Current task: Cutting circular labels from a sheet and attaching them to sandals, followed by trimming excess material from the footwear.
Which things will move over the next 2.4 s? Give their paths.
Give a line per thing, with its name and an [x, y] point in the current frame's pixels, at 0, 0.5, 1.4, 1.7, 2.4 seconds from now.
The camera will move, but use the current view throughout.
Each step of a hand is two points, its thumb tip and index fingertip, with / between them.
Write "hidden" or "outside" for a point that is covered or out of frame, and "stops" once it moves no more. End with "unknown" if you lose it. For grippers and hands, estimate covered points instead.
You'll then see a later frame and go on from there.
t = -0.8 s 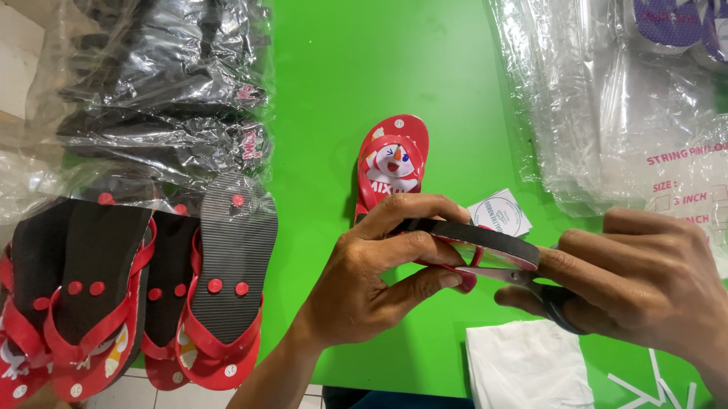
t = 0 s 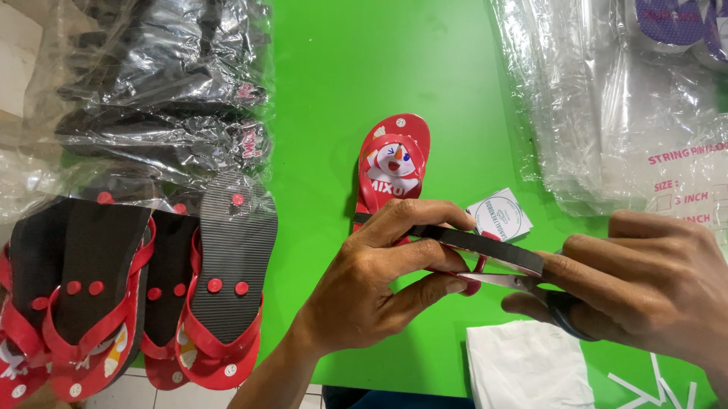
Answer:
red cartoon-print flip-flop: [469, 250] [426, 220] [454, 223] [449, 218] [449, 130]
black-handled scissors: [520, 282] [544, 237] [581, 198] [580, 196] [576, 214]
left hand: [464, 280]/[473, 273] [424, 226]/[413, 200] [423, 240]/[429, 189] [416, 229]/[421, 183] [401, 217]/[330, 142]
right hand: [506, 308]/[537, 269] [505, 288]/[506, 223] [519, 237]/[522, 197] [518, 233]/[520, 196] [522, 227]/[535, 190]

